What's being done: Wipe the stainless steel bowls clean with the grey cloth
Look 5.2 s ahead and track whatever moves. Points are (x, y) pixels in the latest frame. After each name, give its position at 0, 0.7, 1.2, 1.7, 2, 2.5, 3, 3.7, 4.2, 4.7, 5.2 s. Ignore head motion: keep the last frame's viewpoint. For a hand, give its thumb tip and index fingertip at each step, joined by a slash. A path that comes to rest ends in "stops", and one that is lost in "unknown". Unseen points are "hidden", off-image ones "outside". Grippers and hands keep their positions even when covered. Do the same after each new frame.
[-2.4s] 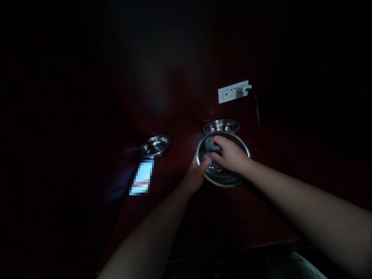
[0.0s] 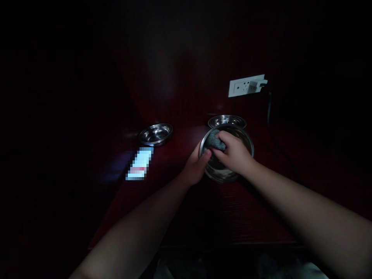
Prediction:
stainless steel bowl with yellow sticker: (227, 154) (220, 151) (219, 151) (218, 148) (227, 155) (222, 153) (216, 151) (217, 149) (219, 151) stops
grey cloth: (215, 141) (221, 139) (213, 160) (210, 160) (210, 148) (225, 133) (222, 140) (215, 159) (213, 164) (210, 163) (209, 156)
left hand: (211, 150)/(212, 138) (208, 146)/(207, 134) (205, 145)/(206, 135) (200, 143)/(204, 139) (204, 144)/(212, 141) (209, 151)/(209, 140) (206, 154)/(205, 137) (205, 149)/(203, 138) (205, 147)/(203, 138) stops
right hand: (214, 149)/(215, 147) (223, 144)/(220, 140) (215, 167)/(213, 164) (208, 167)/(205, 164) (210, 156)/(208, 153) (226, 139)/(221, 132) (222, 146)/(221, 141) (215, 167)/(209, 161) (216, 168)/(209, 166) (214, 167)/(205, 162) (210, 163)/(203, 157)

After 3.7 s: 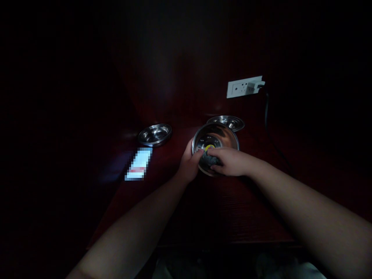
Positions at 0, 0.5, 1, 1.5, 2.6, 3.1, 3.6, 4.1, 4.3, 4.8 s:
grey cloth: (213, 160) (211, 164) (208, 163) (207, 156) (208, 141) (217, 138) (217, 150) (213, 161) stops
right hand: (213, 167)/(207, 161) (214, 169)/(207, 166) (212, 167)/(204, 163) (208, 163)/(201, 157) (210, 151)/(203, 136) (219, 147)/(215, 136) (219, 156)/(219, 156) (214, 167)/(214, 166) stops

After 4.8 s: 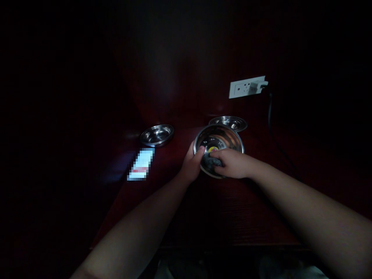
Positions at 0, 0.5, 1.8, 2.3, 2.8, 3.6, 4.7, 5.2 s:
stainless steel bowl with yellow sticker: (219, 151) (219, 151) (220, 152) (219, 152) (218, 152) (220, 153) (220, 152) (225, 155)
grey cloth: (214, 162) (214, 162) (210, 154) (212, 143) (214, 141) (214, 165) (209, 159) (212, 152)
left hand: (204, 146)/(205, 138) (204, 145)/(205, 140) (204, 146)/(206, 139) (204, 146)/(205, 138) (204, 146)/(205, 138) (204, 146)/(205, 139) (203, 144)/(206, 142) (207, 146)/(211, 143)
right hand: (215, 168)/(213, 167) (214, 168)/(212, 167) (209, 162)/(201, 147) (217, 153)/(209, 140) (220, 150)/(214, 141) (220, 171)/(212, 166) (209, 167)/(201, 157) (214, 157)/(206, 151)

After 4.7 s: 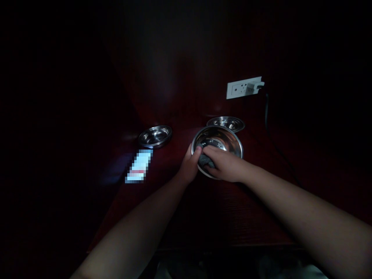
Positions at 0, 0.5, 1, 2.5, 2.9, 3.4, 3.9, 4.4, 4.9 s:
stainless steel bowl with yellow sticker: (217, 153) (223, 156) (222, 156) (217, 154) (219, 153) (225, 156) (219, 152) (216, 147) (216, 149)
grey cloth: (206, 160) (209, 153) (214, 142) (214, 162) (210, 164) (216, 142) (227, 134) (227, 135) (217, 157)
left hand: (200, 145)/(204, 142) (205, 147)/(209, 144) (205, 149)/(208, 142) (204, 148)/(204, 140) (203, 147)/(205, 139) (209, 151)/(210, 139) (208, 149)/(207, 138) (202, 146)/(200, 135) (205, 147)/(201, 135)
right hand: (207, 168)/(199, 158) (212, 158)/(204, 152) (219, 150)/(212, 141) (214, 167)/(215, 166) (211, 168)/(205, 166) (216, 150)/(217, 147) (228, 141)/(225, 138) (227, 141)/(225, 140) (216, 161)/(216, 161)

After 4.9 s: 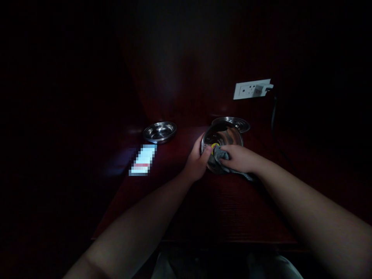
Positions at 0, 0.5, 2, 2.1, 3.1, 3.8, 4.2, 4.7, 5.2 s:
grey cloth: (221, 156) (217, 161) (230, 134) (227, 138) (218, 155) (217, 157) (216, 157) (215, 158) (217, 160)
right hand: (220, 160)/(220, 159) (215, 166)/(211, 164) (229, 142)/(227, 136) (225, 144)/(224, 141) (215, 162)/(217, 159) (215, 163)/(216, 161) (214, 164)/(216, 161) (214, 165)/(214, 162) (222, 165)/(216, 162)

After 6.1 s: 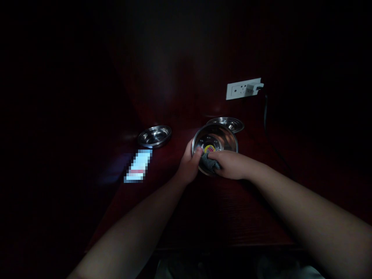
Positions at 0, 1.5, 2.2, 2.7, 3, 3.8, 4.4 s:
stainless steel bowl with yellow sticker: (214, 150) (215, 150) (215, 150) (215, 150) (215, 150) (225, 155) (217, 153)
grey cloth: (211, 164) (209, 164) (208, 166) (209, 167) (208, 166) (214, 144) (222, 141)
left hand: (200, 146)/(201, 138) (200, 146)/(202, 141) (200, 146)/(202, 140) (200, 146)/(201, 139) (199, 145)/(201, 140) (206, 148)/(208, 139) (205, 149)/(203, 136)
right hand: (216, 170)/(209, 166) (210, 170)/(205, 167) (210, 172)/(205, 169) (210, 175)/(206, 170) (208, 174)/(206, 170) (214, 153)/(213, 147) (223, 148)/(221, 143)

